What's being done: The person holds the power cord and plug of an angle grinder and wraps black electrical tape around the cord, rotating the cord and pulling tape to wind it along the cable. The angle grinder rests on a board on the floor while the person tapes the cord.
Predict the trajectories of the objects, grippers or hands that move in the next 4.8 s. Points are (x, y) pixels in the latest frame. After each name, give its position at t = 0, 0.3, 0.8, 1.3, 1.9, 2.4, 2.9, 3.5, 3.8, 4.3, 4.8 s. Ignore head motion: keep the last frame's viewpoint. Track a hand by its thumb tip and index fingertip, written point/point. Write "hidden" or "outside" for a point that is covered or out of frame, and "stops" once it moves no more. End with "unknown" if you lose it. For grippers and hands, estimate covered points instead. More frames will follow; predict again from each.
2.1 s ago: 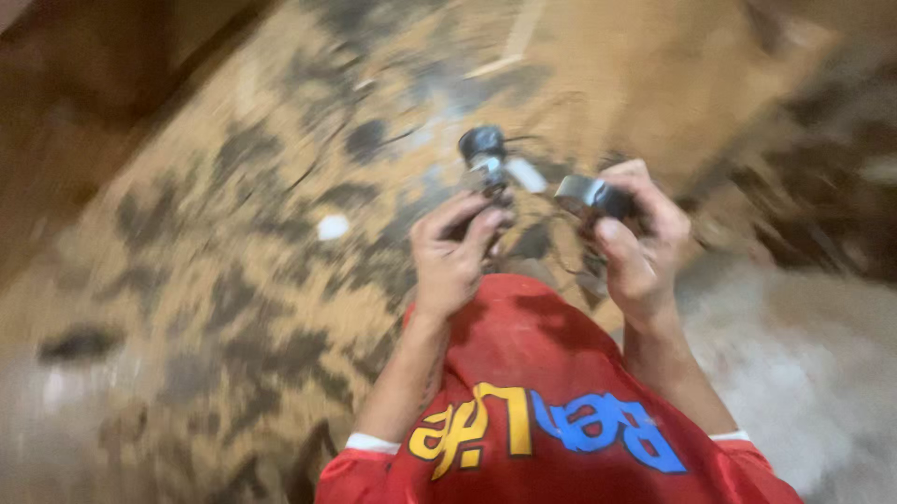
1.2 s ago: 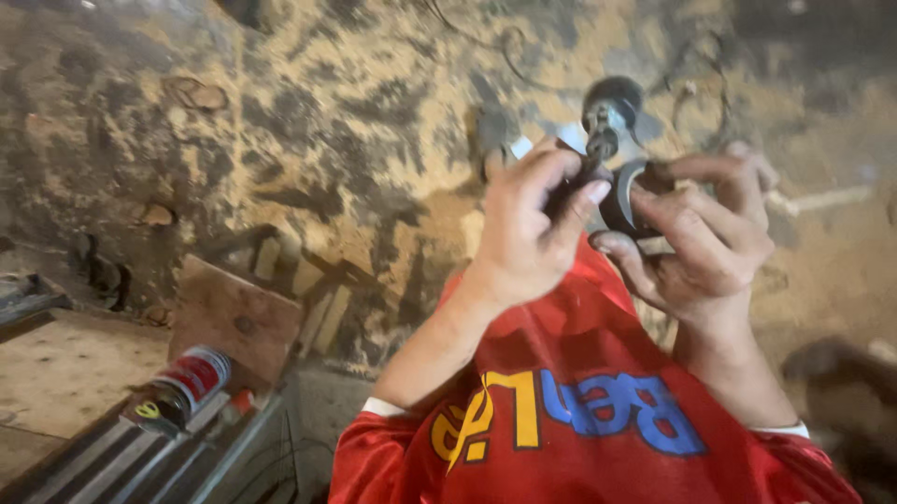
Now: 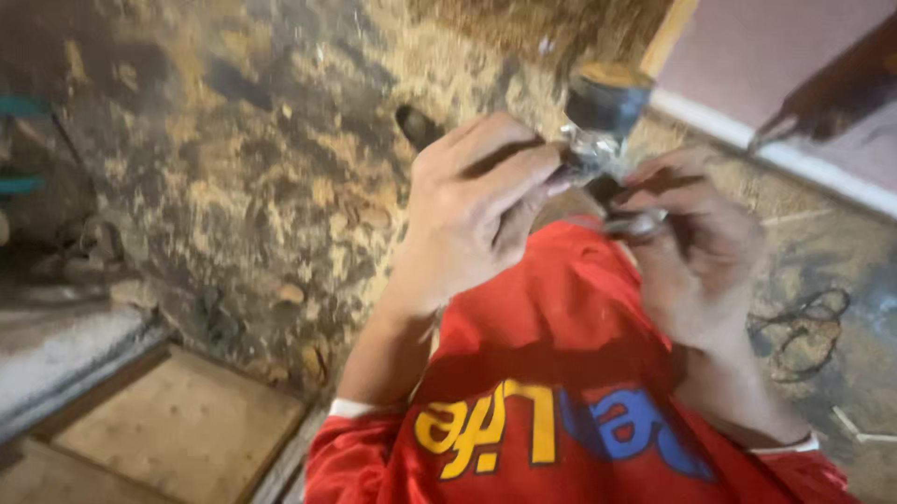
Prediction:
black power cord with plug: (598, 126) outside outside outside outside outside outside outside outside outside outside
black electrical tape roll: (628, 210) outside outside outside outside outside outside outside outside outside outside
left hand: (556, 179)/(553, 157) outside outside outside outside outside outside outside outside outside outside
right hand: (642, 214)/(633, 204) outside outside outside outside outside outside outside outside outside outside

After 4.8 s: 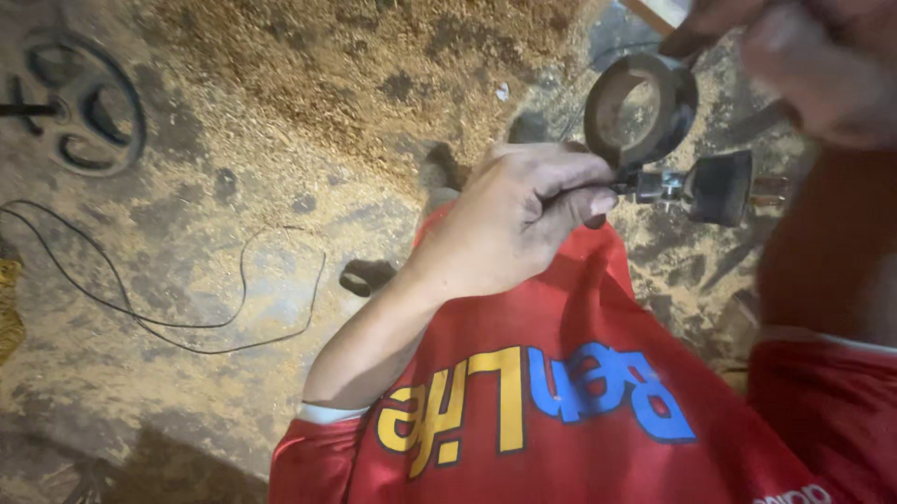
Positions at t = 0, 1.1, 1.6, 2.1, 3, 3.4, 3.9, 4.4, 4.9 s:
black power cord with plug: (694, 188) (653, 79) (676, 64) (663, 71) (726, 244) (659, 192) (618, 61) (698, 228) (655, 235)
black electrical tape roll: (641, 109) (648, 239) (683, 204) (651, 184) (600, 176) (583, 121) (678, 191) (642, 177) (580, 197)
left hand: (613, 196)/(604, 189) (552, 165)/(559, 127) (586, 138)/(573, 106) (570, 132)/(598, 131) (640, 246)/(635, 250) (614, 206)/(617, 200) (532, 126)/(549, 158) (610, 246)/(601, 263) (593, 252)/(597, 246)
right hand: (698, 115)/(698, 77) (674, 248)/(671, 178) (664, 218)/(662, 153) (647, 229)/(646, 152) (659, 177)/(613, 139) (630, 160)/(593, 68) (652, 224)/(652, 166) (659, 220)/(660, 186) (634, 195)/(587, 178)

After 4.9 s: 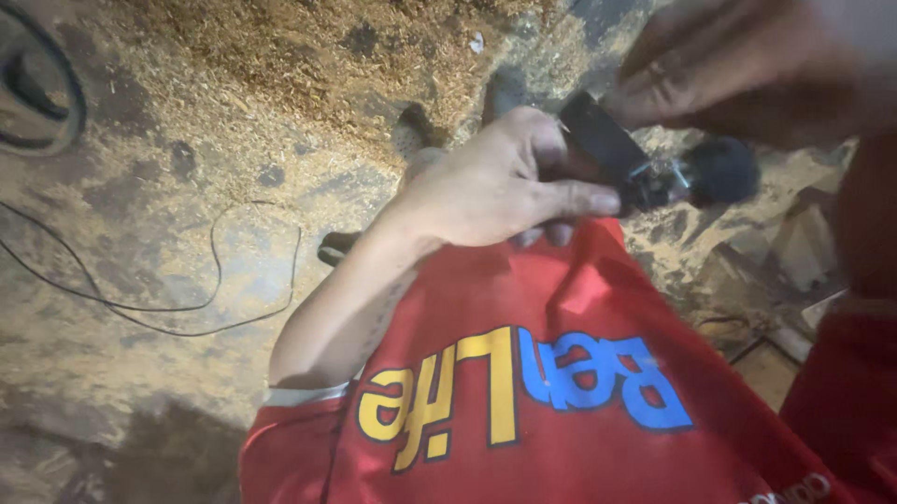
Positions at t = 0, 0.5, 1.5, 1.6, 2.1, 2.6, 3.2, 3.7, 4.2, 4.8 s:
black power cord with plug: (694, 178) outside outside outside outside (876, 194) (778, 18) (815, 74) outside outside
black electrical tape roll: (603, 136) (616, 16) (827, 54) (805, 35) (843, 64) (806, 21) outside (604, 9) outside (755, 51)
left hand: (618, 203)/(620, 196) (605, 20)/(611, 12) (689, 22)/(696, 51) outside/(694, 36) (746, 14)/(734, 61) (767, 179)/(733, 204) (696, 71)/(680, 64) (698, 123)/(737, 88) outside (707, 17)/outside
right hand: (670, 129)/(613, 111) (669, 50)/outside (817, 68)/(801, 31) (793, 54)/(796, 43) (809, 35)/(800, 32) (853, 118)/(833, 94) outside (705, 53)/outside outside (752, 91)/(746, 79)

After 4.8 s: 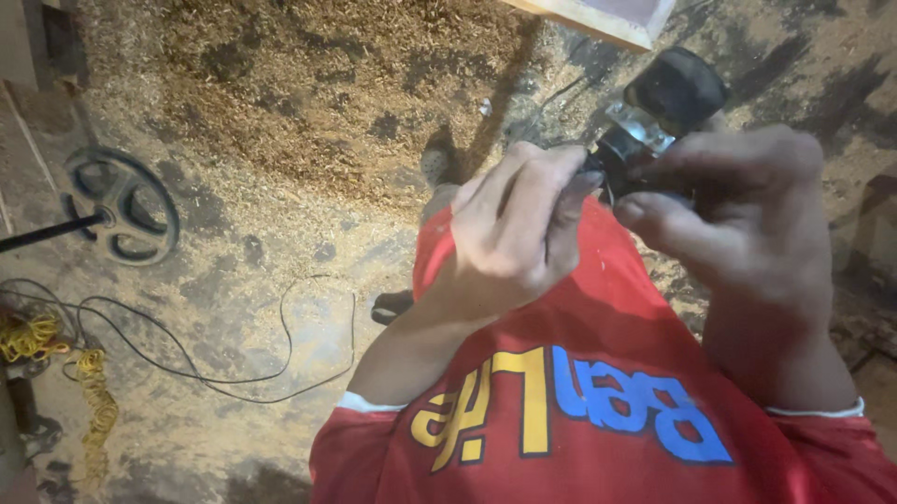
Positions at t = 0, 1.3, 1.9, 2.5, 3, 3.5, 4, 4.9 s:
black power cord with plug: (655, 112) (783, 282) (674, 125) (727, 175) (791, 296) (660, 271) (610, 55) (672, 120)
black electrical tape roll: (634, 182) (672, 173) (675, 194) (730, 260) (694, 213) (614, 207) (634, 157) (725, 240)
left hand: (583, 176)/(578, 155) (682, 275)/(687, 274) (599, 212)/(606, 171) (631, 223)/(635, 227) (672, 330)/(678, 325) (586, 284)/(596, 275) (562, 150)/(559, 131) (588, 188)/(593, 201)
right hand: (637, 211)/(634, 200) (748, 190)/(705, 108) (733, 291)/(737, 169) (766, 277)/(764, 233) (707, 303)/(675, 254) (668, 250)/(580, 208) (623, 228)/(649, 164) (740, 299)/(748, 274)

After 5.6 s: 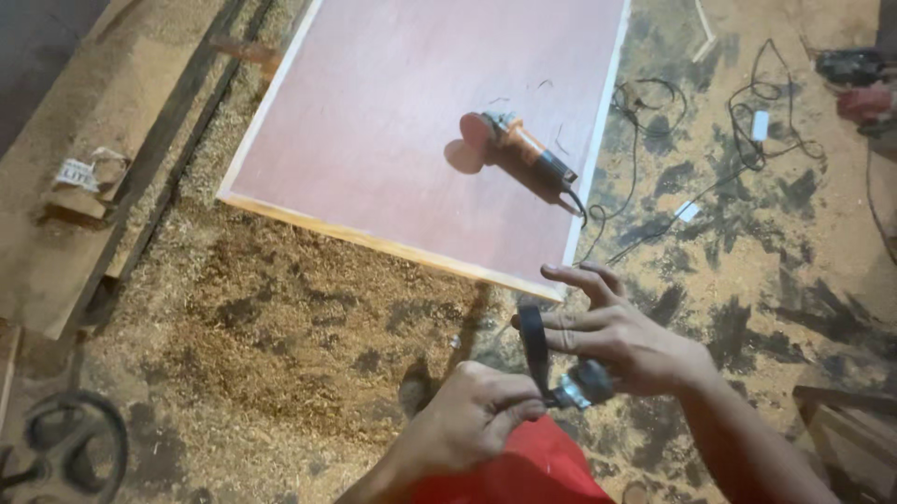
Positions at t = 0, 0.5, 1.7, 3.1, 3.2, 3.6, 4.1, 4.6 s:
black power cord with plug: (579, 388) (543, 353) (516, 315) (519, 344) (517, 348) (543, 360) (608, 470) (571, 448)
black electrical tape roll: (533, 340) (514, 322) (520, 357) (525, 384) (524, 388) (527, 404) (562, 397) (572, 413)
left hand: (542, 411)/(536, 415) (500, 374)/(531, 364) (486, 343)/(486, 325) (494, 369)/(496, 364) (495, 372)/(493, 373) (506, 371)/(515, 382) (550, 461)/(553, 458) (537, 434)/(537, 431)
right hand: (558, 369)/(523, 337) (554, 328)/(503, 325) (519, 346)/(507, 342) (524, 367)/(528, 382) (521, 373)/(527, 392) (525, 381)/(531, 386) (558, 455)/(540, 412) (578, 439)/(588, 438)

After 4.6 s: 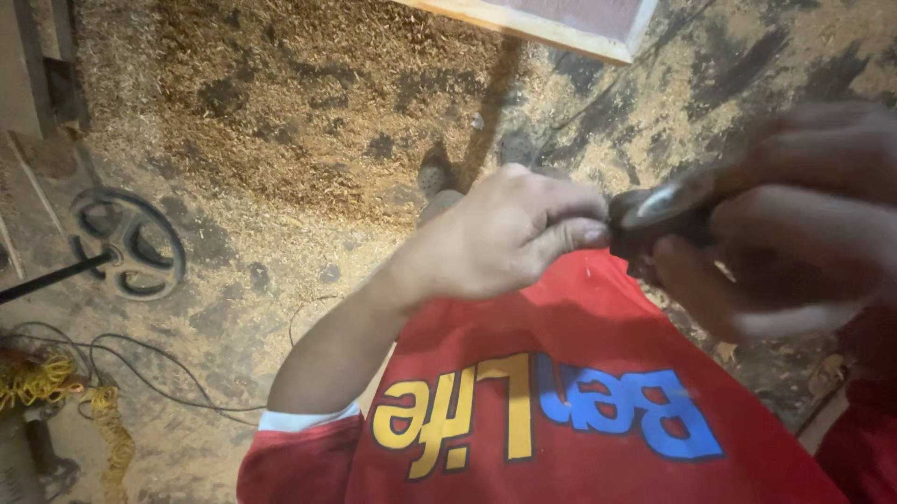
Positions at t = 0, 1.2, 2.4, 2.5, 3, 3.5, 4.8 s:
black power cord with plug: (648, 252) (652, 89) (615, 96) (608, 85) (637, 108) (698, 164) (654, 231)
black electrical tape roll: (670, 210) (661, 184) (587, 221) (583, 212) (592, 228) (635, 229) (689, 178)
left hand: (598, 233)/(598, 229) (562, 152)/(584, 109) (526, 147)/(535, 118) (525, 133)/(538, 112) (568, 150)/(564, 153) (608, 186)/(602, 213) (603, 221)/(609, 221)
right hand: (669, 246)/(695, 248) (640, 171)/(637, 142) (597, 169)/(589, 173) (591, 166)/(581, 171) (599, 176)/(599, 189) (633, 180)/(650, 167) (725, 222)/(663, 206)

